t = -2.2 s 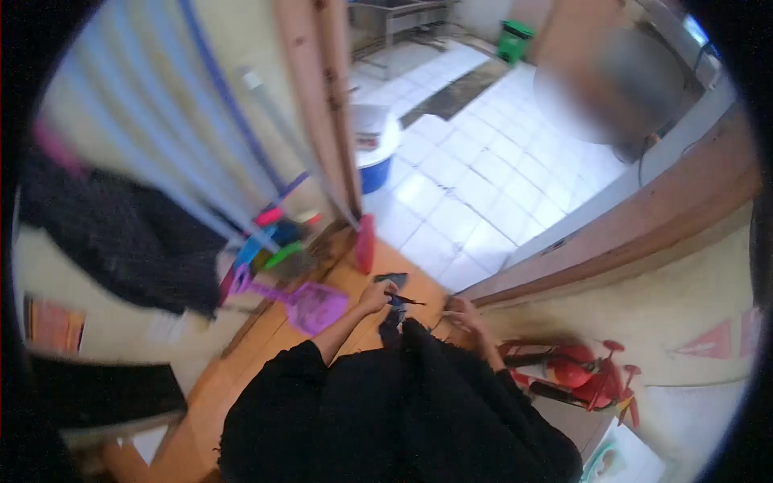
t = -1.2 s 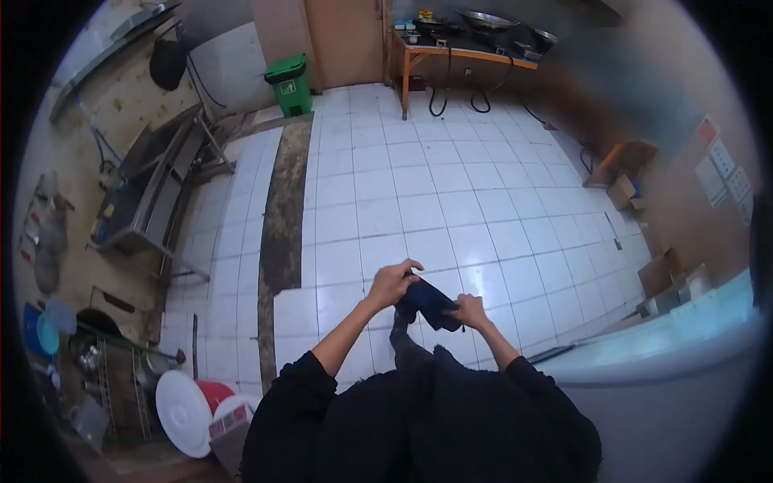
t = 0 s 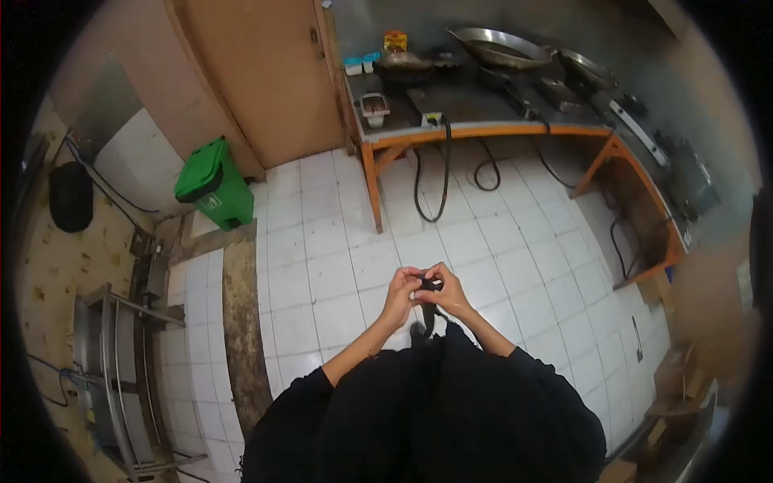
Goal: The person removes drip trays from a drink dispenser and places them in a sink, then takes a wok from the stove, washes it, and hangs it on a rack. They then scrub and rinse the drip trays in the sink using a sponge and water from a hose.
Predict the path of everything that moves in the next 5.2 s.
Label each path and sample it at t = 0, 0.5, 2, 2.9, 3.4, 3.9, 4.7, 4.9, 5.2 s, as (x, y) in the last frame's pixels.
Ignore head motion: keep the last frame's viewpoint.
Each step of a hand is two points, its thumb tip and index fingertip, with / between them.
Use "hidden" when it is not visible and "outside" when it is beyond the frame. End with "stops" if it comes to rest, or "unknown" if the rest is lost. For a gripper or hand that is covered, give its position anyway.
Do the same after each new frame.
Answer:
dark gray cloth: (428, 293) (411, 147) (396, 89) (366, 62) (376, 63) (379, 75) (342, 74) (330, 79) (320, 97)
small two-handled wok: (405, 63) (405, 63) (405, 63) (405, 63) (406, 65) (406, 68) (370, 61) (357, 65) (346, 78)
left hand: (418, 282)/(417, 273) (398, 147)/(393, 144) (393, 80)/(387, 78) (368, 63)/(357, 57) (377, 61)/(377, 63) (381, 68)/(378, 73) (339, 68)/(339, 70) (327, 77)/(327, 79) (316, 94)/(315, 97)
right hand: (424, 291)/(430, 278) (418, 139)/(416, 133) (418, 97)/(421, 95) (432, 119)/(435, 126) (433, 123)/(437, 129) (433, 122)/(436, 128) (449, 112)/(451, 118) stops

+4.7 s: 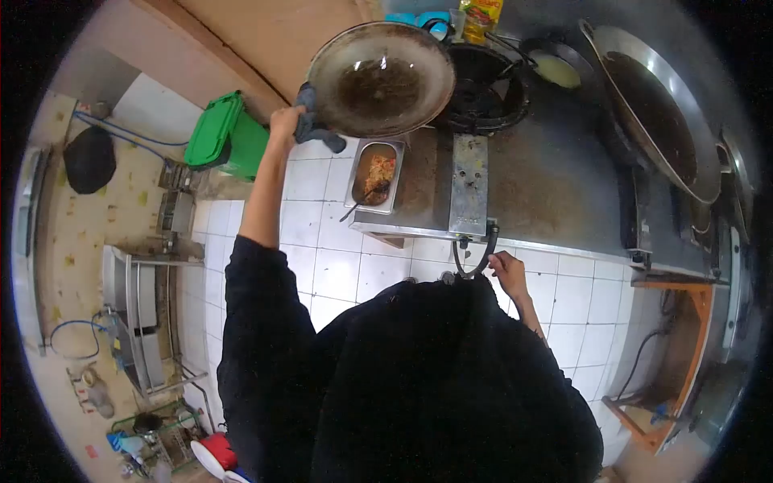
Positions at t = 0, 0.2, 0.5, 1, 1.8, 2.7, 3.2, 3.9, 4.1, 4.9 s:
dark gray cloth: (310, 121) (279, 148) (270, 176) (270, 171) (268, 165) (270, 167) (271, 168) (271, 168) (272, 168) (245, 242)
small two-handled wok: (380, 80) (338, 107) (318, 132) (314, 128) (318, 132) (326, 138) (326, 140) (327, 140) (327, 140) (252, 187)
left hand: (305, 107)/(306, 110) (271, 144)/(273, 148) (260, 173)/(262, 176) (265, 173)/(261, 174) (270, 175)/(265, 175) (275, 183)/(270, 179) (276, 185)/(269, 181) (277, 185)/(270, 184) (276, 183)/(269, 180) (235, 244)/(239, 241)
right hand: (492, 257)/(493, 260) (496, 250)/(498, 252) (492, 251)/(495, 251) (491, 254)/(493, 257) (490, 254)/(493, 257) (491, 255)/(495, 257) (491, 255)/(496, 258) (492, 257)/(496, 258) (492, 256)/(497, 259) (392, 286)/(392, 283)

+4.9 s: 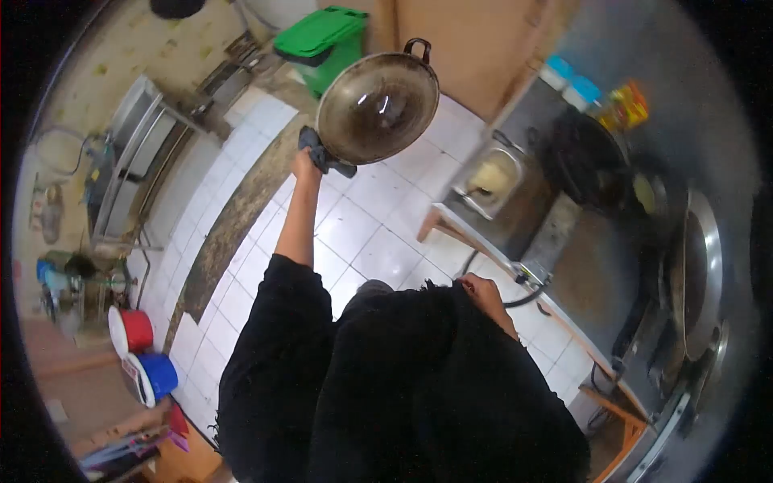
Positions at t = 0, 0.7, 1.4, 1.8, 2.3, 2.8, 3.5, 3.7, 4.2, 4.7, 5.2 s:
dark gray cloth: (319, 151) (192, 285) (125, 274) (81, 243) (93, 204) (101, 189) (103, 191) (104, 193) (96, 196) stops
small two-handled wok: (378, 107) (182, 256) (122, 257) (86, 227) (95, 192) (101, 176) (104, 177) (105, 179) (98, 184) stops
blue water hose: (77, 128) (77, 128) (77, 128) (77, 128) (77, 128) (77, 128) (83, 152) stops
left hand: (308, 146)/(311, 146) (184, 287)/(188, 287) (121, 279)/(121, 277) (78, 245)/(80, 243) (88, 209)/(89, 206) (97, 191)/(99, 191) (99, 193)/(102, 193) (99, 196)/(102, 197) (92, 197)/(94, 199) stops
right hand: (463, 284)/(462, 280) (259, 163)/(270, 161) (105, 167)/(108, 164) (100, 140)/(101, 137) (107, 136)/(106, 135) (107, 136)/(109, 133) (81, 155)/(84, 153) (82, 159)/(84, 158) stops

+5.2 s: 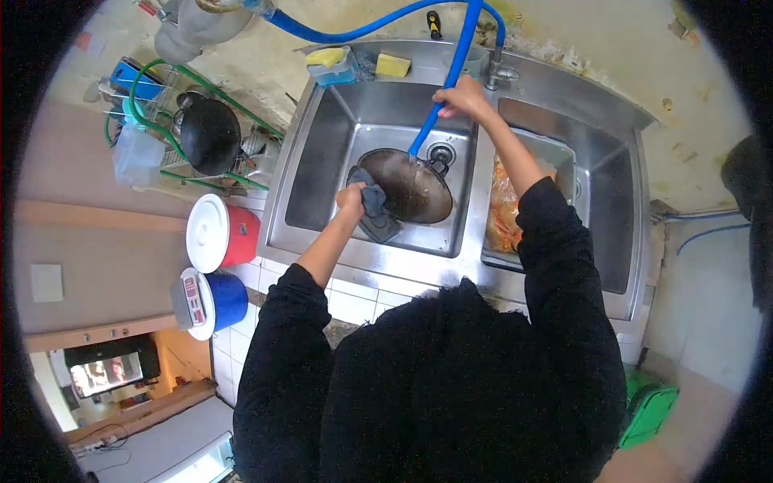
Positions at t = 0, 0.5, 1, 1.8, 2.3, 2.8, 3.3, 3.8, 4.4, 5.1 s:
dark gray cloth: (370, 194) (371, 189) (371, 182) (365, 176) (364, 168) (354, 162) (357, 155) (352, 160) (364, 172) (346, 165)
small two-handled wok: (405, 186) (411, 184) (415, 181) (408, 176) (409, 177) (403, 171) (405, 164) (400, 168) (392, 169) (363, 161)
blue water hose: (454, 72) (443, 74) (430, 75) (446, 88) (426, 74) (423, 89) (425, 67) (449, 71) (473, 66) (473, 66)
left hand: (362, 183)/(360, 186) (366, 177)/(364, 178) (365, 170)/(366, 170) (359, 164)/(362, 162) (362, 158)/(363, 157) (351, 151)/(349, 150) (355, 142)/(351, 141) (349, 147)/(346, 145) (363, 168)/(361, 168) (352, 167)/(348, 169)
right hand: (437, 98)/(447, 102) (423, 90)/(432, 96) (411, 96)/(419, 100) (426, 112)/(437, 116) (408, 92)/(418, 94) (407, 120)/(418, 123) (404, 84)/(411, 87) (426, 102)/(436, 108) (368, 135)/(381, 140) (325, 51)/(324, 49)

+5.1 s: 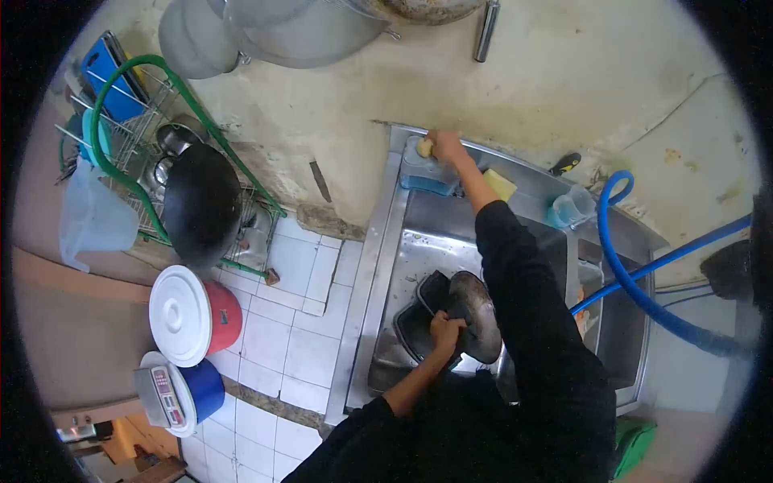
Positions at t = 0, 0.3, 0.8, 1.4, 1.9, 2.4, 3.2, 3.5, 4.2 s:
dark gray cloth: (449, 316) (451, 310) (447, 306) (446, 311) (456, 313) (464, 317) (461, 315) (474, 323) (518, 327)
small two-handled wok: (475, 316) (469, 304) (473, 302) (474, 309) (482, 315) (490, 319) (477, 324) (491, 335) (532, 345)
blue water hose: (646, 268) (646, 268) (646, 268) (646, 268) (646, 268) (646, 268) (646, 268) (646, 268) (625, 271)
soft yellow sponge: (425, 147) (473, 221) (458, 336) (451, 341) (456, 315) (461, 338) (441, 163) stops
left hand: (461, 322)/(450, 321) (451, 309)/(444, 307) (447, 305)/(437, 299) (447, 308)/(436, 302) (453, 317)/(450, 307) (462, 318)/(453, 311) (466, 316)/(447, 306) (484, 315)/(468, 308) (524, 314)/(514, 306)
right hand: (432, 144)/(427, 138) (476, 231)/(478, 224) (453, 328)/(459, 329) (452, 325)/(453, 325) (459, 309)/(459, 309) (465, 315)/(468, 316) (489, 211)/(489, 214) (542, 294)/(542, 302) (580, 287)/(575, 281)

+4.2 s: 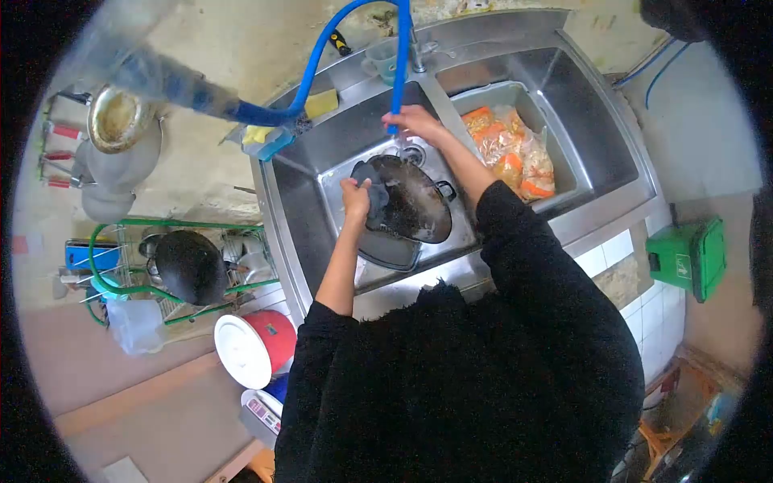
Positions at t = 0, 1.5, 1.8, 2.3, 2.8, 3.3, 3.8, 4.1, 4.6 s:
dark gray cloth: (373, 193) (341, 200) (340, 194) (327, 192) (343, 203) (337, 207) (337, 208) (343, 211) (365, 199)
small two-handled wok: (408, 199) (399, 184) (400, 178) (383, 174) (397, 183) (394, 192) (387, 199) (396, 203) (408, 206)
blue water hose: (400, 72) (353, 86) (369, 84) (389, 89) (371, 91) (394, 106) (390, 111) (386, 107) (425, 87)
left hand: (367, 180)/(353, 181) (335, 190)/(324, 196) (337, 183)/(325, 192) (322, 184)/(309, 194) (336, 188)/(323, 200) (333, 197)/(321, 210) (328, 196)/(324, 205) (335, 194)/(328, 203) (361, 188)/(350, 200)
right hand: (386, 121)/(385, 120) (351, 168)/(354, 162) (347, 161)/(355, 158) (379, 161)/(384, 156) (348, 159)/(350, 156) (393, 180)/(389, 177) (393, 176)/(392, 173) (385, 181)/(381, 182) (402, 132)/(404, 145)

